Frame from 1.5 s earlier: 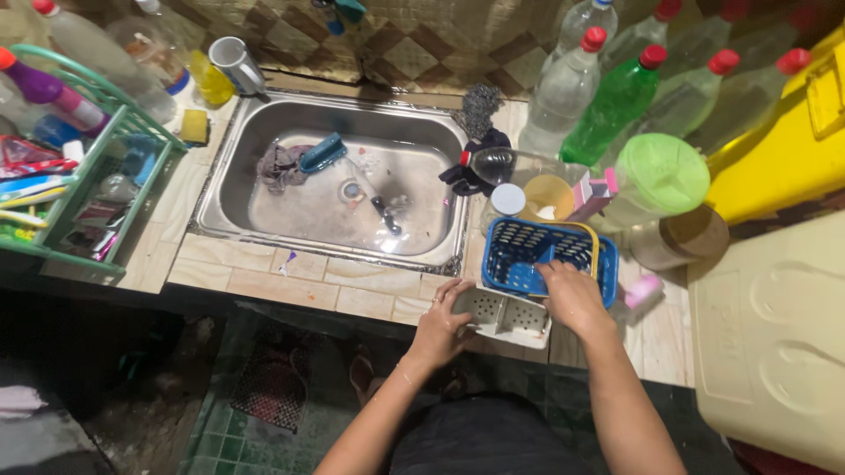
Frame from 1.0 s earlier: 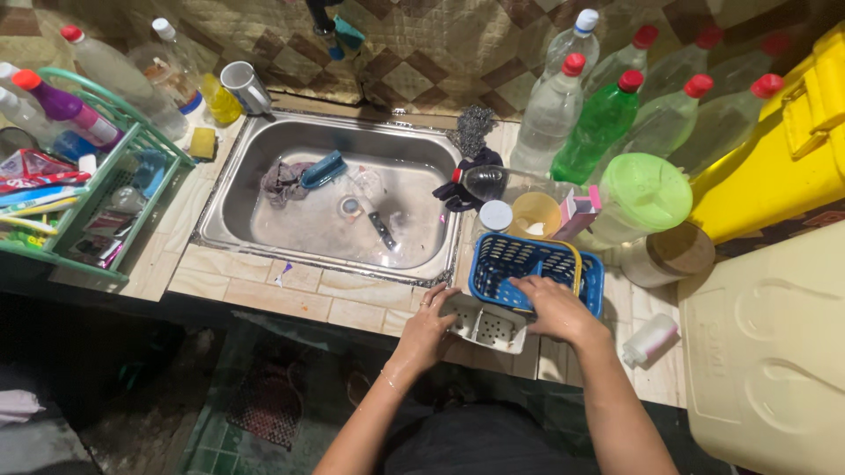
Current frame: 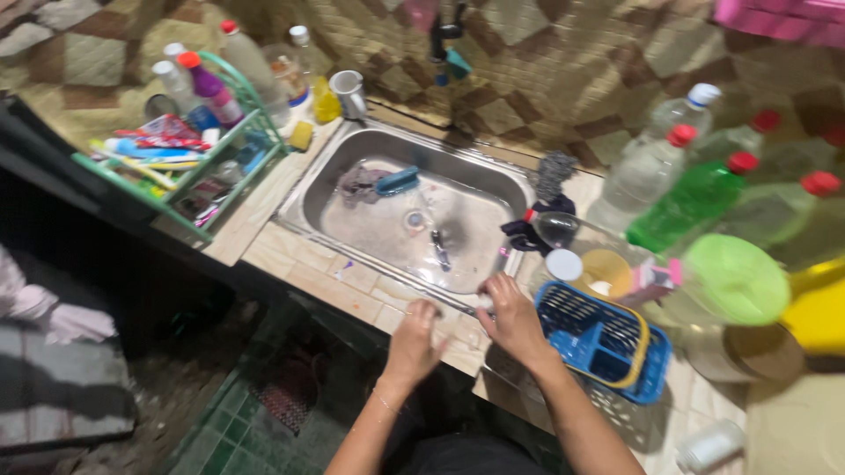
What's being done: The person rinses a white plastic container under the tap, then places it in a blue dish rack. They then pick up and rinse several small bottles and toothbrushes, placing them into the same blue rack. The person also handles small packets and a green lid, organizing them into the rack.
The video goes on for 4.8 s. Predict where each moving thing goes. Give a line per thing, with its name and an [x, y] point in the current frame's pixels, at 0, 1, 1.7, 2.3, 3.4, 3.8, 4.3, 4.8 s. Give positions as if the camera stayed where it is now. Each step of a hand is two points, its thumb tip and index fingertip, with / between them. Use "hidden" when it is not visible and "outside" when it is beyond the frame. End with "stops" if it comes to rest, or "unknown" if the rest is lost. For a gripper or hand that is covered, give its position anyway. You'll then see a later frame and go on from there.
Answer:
purple bottle with orange-red cap: [213, 92] [213, 92] [195, 85] [208, 86] [446, 177] [566, 245] [573, 305] [567, 312]
left hand: [449, 338]/[437, 315] [220, 205]/[172, 179] [211, 129]/[176, 104] [209, 124]/[181, 101] [439, 198]/[432, 155] [566, 263]/[559, 223] [563, 318]/[572, 284] [557, 325]/[566, 289]
right hand: [479, 309]/[484, 289] [237, 196]/[220, 138] [195, 109]/[203, 68] [211, 109]/[217, 76] [447, 207]/[455, 165] [561, 270]/[579, 218] [561, 321]/[579, 288] [565, 334]/[581, 290]

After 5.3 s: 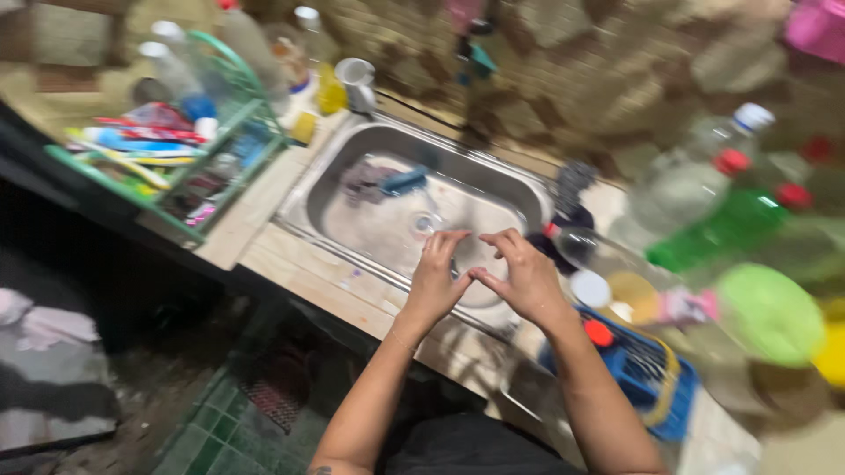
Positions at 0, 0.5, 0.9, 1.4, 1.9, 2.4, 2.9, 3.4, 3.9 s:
white-capped bottle of blue liquid: [180, 83] [180, 83] [180, 83] [176, 80] [185, 88] [364, 163] [582, 279] [636, 331] [614, 355]
left hand: [475, 273]/[468, 234] [271, 187]/[252, 157] [182, 103]/[138, 71] [177, 92]/[134, 56] [184, 94]/[143, 56] [363, 172]/[347, 130] [589, 293]/[592, 251] [643, 348]/[653, 302] [606, 375]/[614, 334]
right hand: [471, 274]/[483, 240] [273, 180]/[272, 156] [184, 77]/[175, 51] [141, 65]/[151, 48] [157, 76]/[165, 53] [350, 146]/[365, 128] [587, 267]/[597, 254] [640, 334]/[649, 308] [616, 359]/[621, 343]

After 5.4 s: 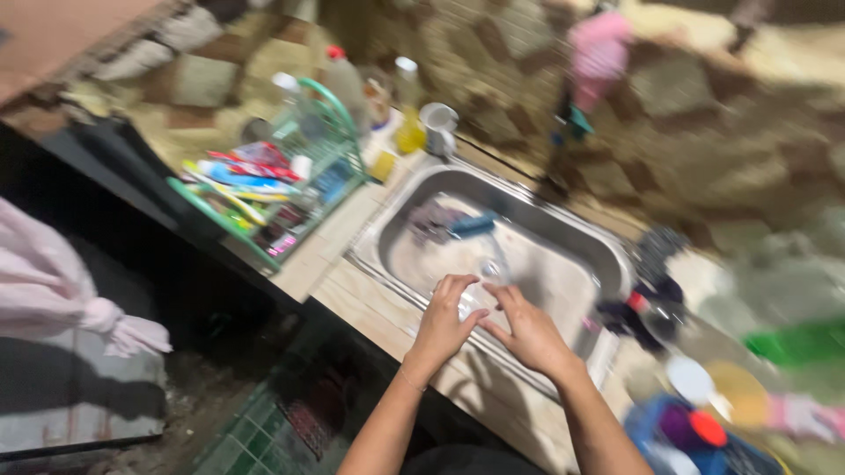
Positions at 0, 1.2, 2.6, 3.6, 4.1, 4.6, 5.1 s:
clear bottle with white cap: [301, 111] [300, 102] [778, 376] outside outside outside [730, 470]
left hand: [486, 312]/[476, 279] [308, 110]/[282, 92] [778, 410]/[761, 345] outside/[794, 469] outside/[753, 453] [689, 440]/[696, 405] [460, 307]/[462, 276]
right hand: [480, 326]/[486, 286] [294, 95]/[288, 70] [763, 365]/[791, 338] outside outside/[743, 451] [704, 440]/[723, 405] [459, 310]/[457, 287]

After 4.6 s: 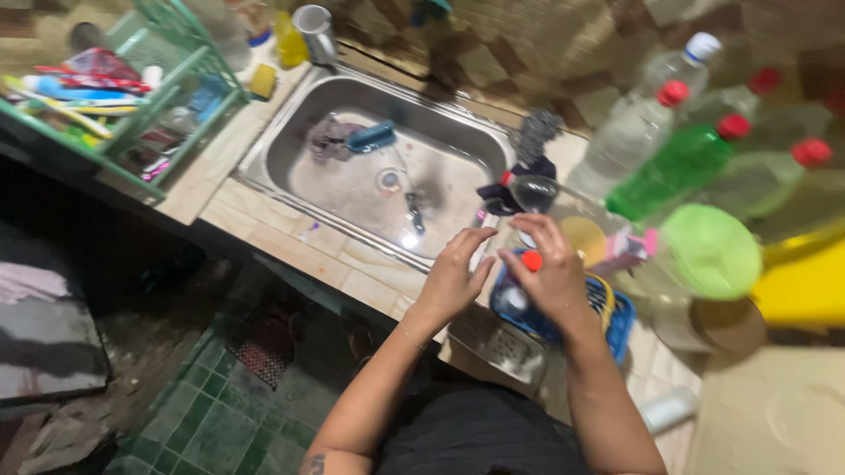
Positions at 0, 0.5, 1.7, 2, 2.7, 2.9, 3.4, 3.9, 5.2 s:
clear bottle with white cap: [534, 276] [487, 259] hidden hidden hidden hidden hidden hidden hidden
bunch of yellow and white toothbrushes: [66, 106] [66, 106] [67, 134] [75, 137] [134, 102] [206, 98] [365, 99] [398, 101] [382, 95]
left hand: [493, 260]/[495, 231] [307, 198]/[303, 169] [126, 149]/[114, 153] [124, 149]/[108, 156] [162, 114]/[167, 120] [217, 105]/[225, 101] [369, 94]/[381, 96] [400, 90]/[410, 94] [373, 116]/[367, 95]
right hand: [501, 256]/[510, 224] [295, 196]/[290, 175] [97, 149]/[94, 121] [102, 154]/[93, 132] [157, 148]/[133, 108] [221, 140]/[206, 107] outside [423, 55]/[406, 68] [390, 84]/[394, 76]

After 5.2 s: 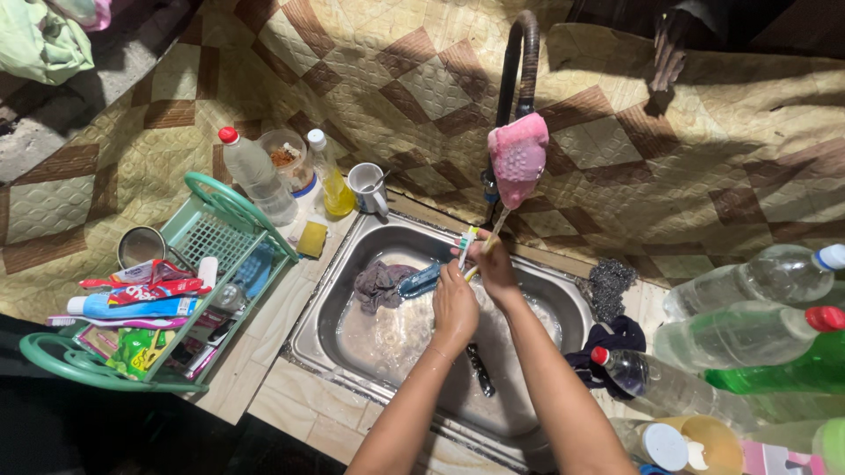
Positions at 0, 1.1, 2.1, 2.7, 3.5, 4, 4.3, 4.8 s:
bunch of yellow and white toothbrushes: [467, 256] [472, 260] [466, 282] [472, 257] [479, 263] [485, 246] [483, 250] [492, 228]
left hand: [461, 283]/[456, 261] [468, 271]/[468, 264] [470, 277]/[466, 267] [466, 265]/[469, 271] [465, 278]/[473, 287] [473, 263]/[489, 271] [472, 252]/[488, 255] [486, 231]/[498, 251]
right hand: [476, 246]/[476, 232] [489, 229]/[474, 233] [477, 238]/[472, 236] [499, 221]/[466, 230] [495, 224]/[478, 248] [462, 233]/[471, 250] [496, 229]/[487, 231] [533, 215]/[508, 214]

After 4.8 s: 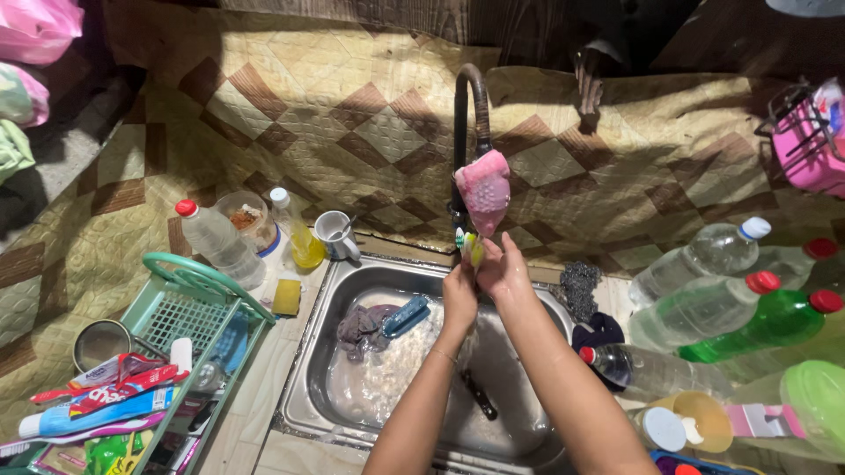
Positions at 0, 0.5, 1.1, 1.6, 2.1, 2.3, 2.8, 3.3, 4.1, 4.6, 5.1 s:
bunch of yellow and white toothbrushes: [469, 256] [470, 258] [467, 277] [497, 311] [647, 389] [758, 446] outside outside hidden hidden hidden
left hand: [465, 261]/[479, 277] [465, 263]/[476, 268] [463, 285]/[475, 303] [483, 311]/[500, 332] [630, 402]/[650, 377] outside/[727, 442] outside outside outside [384, 434]/[378, 398] [199, 408]/[141, 422]
right hand: [504, 236]/[481, 239] [483, 228]/[466, 235] [500, 178]/[485, 179] [494, 336]/[489, 308] [647, 415]/[642, 399] [741, 467]/[733, 447] outside outside outside [382, 439]/[375, 419] [165, 401]/[145, 394]

